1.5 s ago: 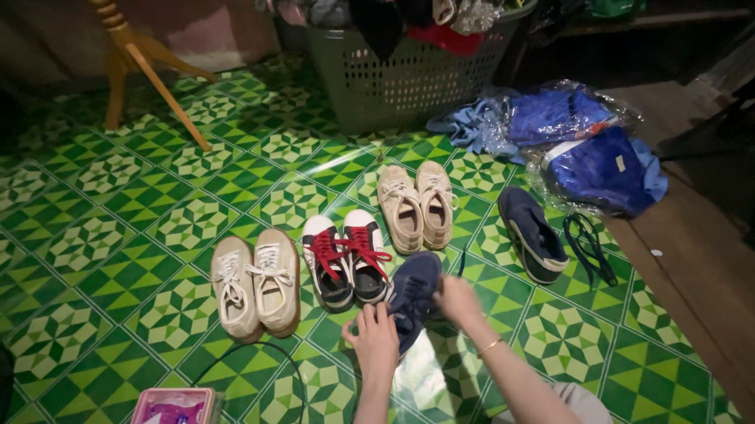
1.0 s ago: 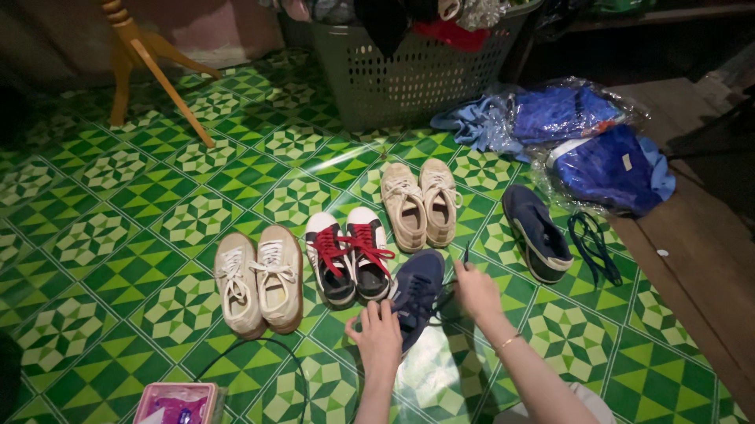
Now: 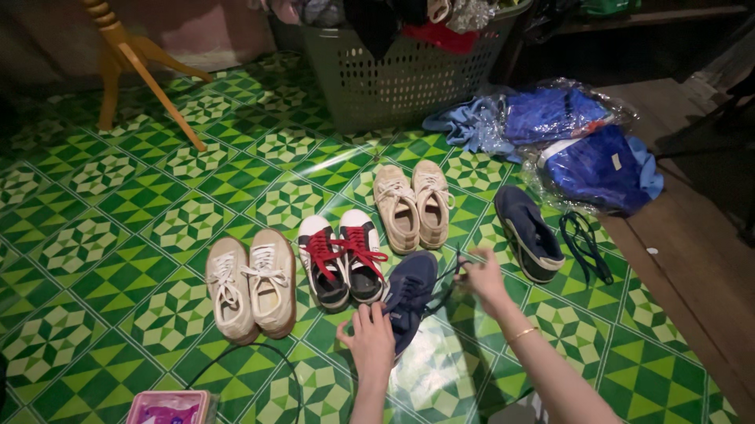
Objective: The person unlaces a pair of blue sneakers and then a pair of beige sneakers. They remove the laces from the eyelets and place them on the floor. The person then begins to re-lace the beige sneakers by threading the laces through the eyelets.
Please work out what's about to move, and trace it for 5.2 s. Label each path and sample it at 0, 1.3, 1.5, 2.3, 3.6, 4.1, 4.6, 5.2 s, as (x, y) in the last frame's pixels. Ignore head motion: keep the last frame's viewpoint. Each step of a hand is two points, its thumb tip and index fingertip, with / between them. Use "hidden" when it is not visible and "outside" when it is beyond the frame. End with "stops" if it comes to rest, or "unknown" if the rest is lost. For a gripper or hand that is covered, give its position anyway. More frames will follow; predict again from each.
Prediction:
navy blue shoelace: (448, 283) (428, 292) (429, 294) (429, 289) (456, 291) (430, 287) (435, 284) (444, 288)
left hand: (387, 316)/(381, 308) (390, 320)/(384, 313) (391, 319)/(383, 312) (389, 318)/(383, 313) (391, 316)/(384, 307) (394, 318)/(386, 304) (397, 320)/(392, 310) (425, 326)/(407, 316)
right hand: (462, 259)/(469, 252) (414, 285)/(419, 284) (410, 295)/(401, 287) (421, 281)/(422, 274) (503, 276)/(502, 275) (419, 295)/(415, 285) (433, 259)/(437, 255) (420, 299)/(429, 299)

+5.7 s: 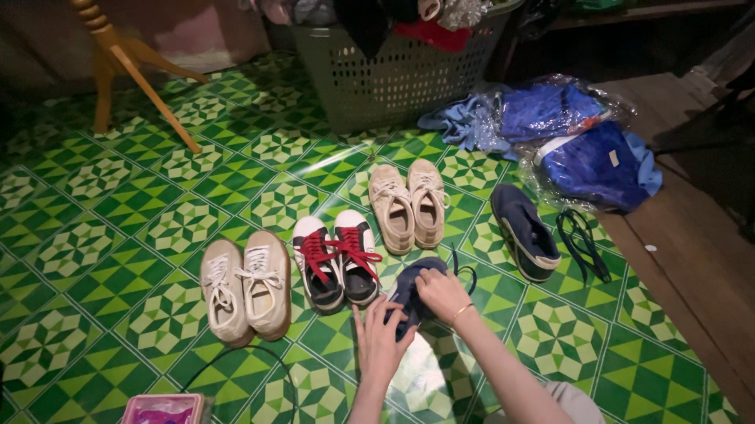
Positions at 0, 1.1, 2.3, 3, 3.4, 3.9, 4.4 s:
navy blue shoelace: (439, 285) (437, 284) (433, 285) (434, 283) (457, 291) (446, 285) (466, 290)
right hand: (423, 293)/(424, 285) (426, 304)/(416, 293) (437, 305)/(425, 290) (432, 305)/(429, 294) (501, 284)/(499, 279) (449, 286)/(446, 281) (409, 289)/(404, 284)

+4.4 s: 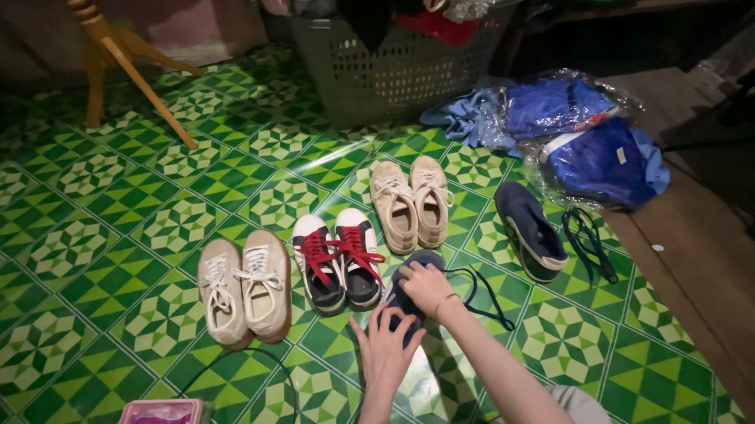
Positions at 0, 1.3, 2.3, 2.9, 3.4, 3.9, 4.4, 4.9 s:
navy blue shoelace: (470, 292) (450, 284) (464, 292) (462, 292) (468, 296) (457, 299) (457, 298) (459, 290)
right hand: (411, 290)/(406, 285) (457, 246)/(458, 242) (523, 254)/(526, 253) (429, 306)/(436, 302) (499, 307)/(512, 298) (466, 312)/(464, 303) (421, 276)/(423, 266) (418, 291)/(417, 287)

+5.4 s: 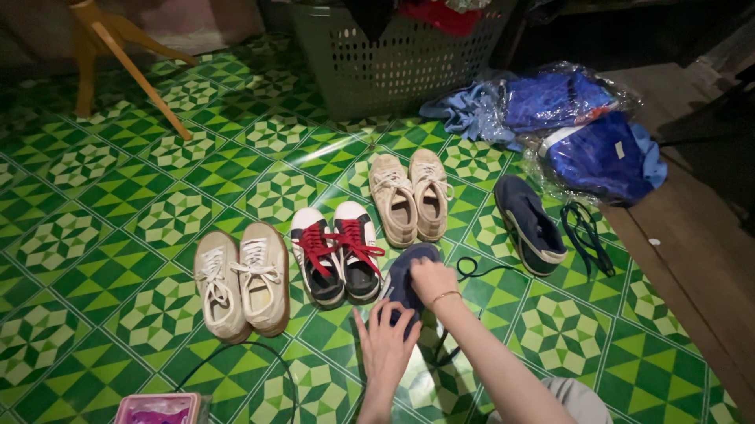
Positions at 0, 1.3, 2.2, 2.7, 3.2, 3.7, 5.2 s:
navy blue shoelace: (458, 280) (450, 282) (459, 274) (463, 267) (463, 283) (466, 294) (447, 293)
right hand: (418, 280)/(419, 271) (453, 260)/(458, 257) (494, 250)/(492, 250) (506, 236)/(503, 234) (459, 288)/(459, 276) (430, 317)/(432, 314) (433, 258)/(433, 242)

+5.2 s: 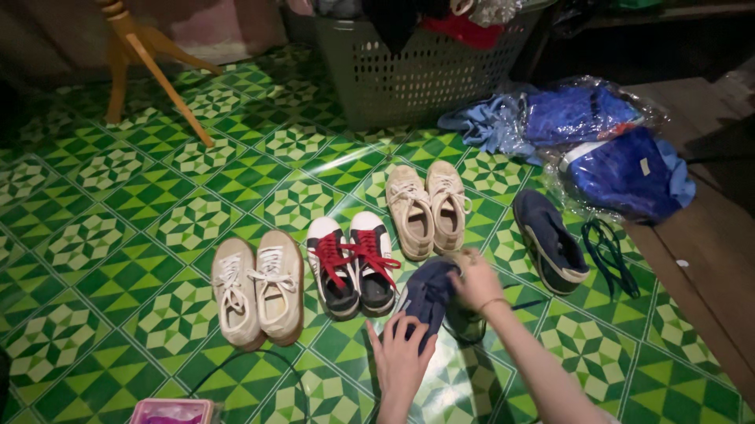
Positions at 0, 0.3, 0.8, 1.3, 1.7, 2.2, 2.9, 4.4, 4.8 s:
navy blue shoelace: (465, 309) (471, 307) (470, 310) (477, 305) (471, 308) (497, 306) (491, 304) (494, 298) (480, 301)
right hand: (451, 272)/(452, 256) (434, 280)/(428, 274) (440, 293)/(431, 281) (551, 243)/(552, 246) (486, 293)/(490, 282) (456, 315)/(449, 314) (430, 297)/(435, 298) (440, 279)/(447, 268) (454, 270)/(462, 258)

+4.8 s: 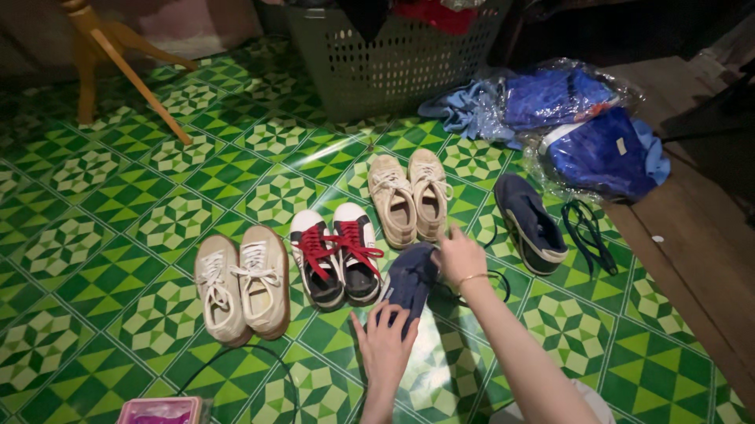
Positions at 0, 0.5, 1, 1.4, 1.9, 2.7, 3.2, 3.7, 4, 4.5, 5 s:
navy blue shoelace: (462, 286) (454, 294) (458, 284) (472, 275) (456, 285) (470, 271) (477, 272) (475, 277) (475, 276) (467, 246) (450, 277)
right hand: (437, 257)/(444, 245) (457, 248)/(472, 256) (468, 255)/(480, 245) (434, 268)/(440, 264) (454, 265)/(456, 254) (533, 265)/(533, 254) (431, 286)/(425, 273) (417, 280)/(420, 270) (422, 267)/(427, 260) (564, 157)/(571, 160) (460, 242)/(457, 236)

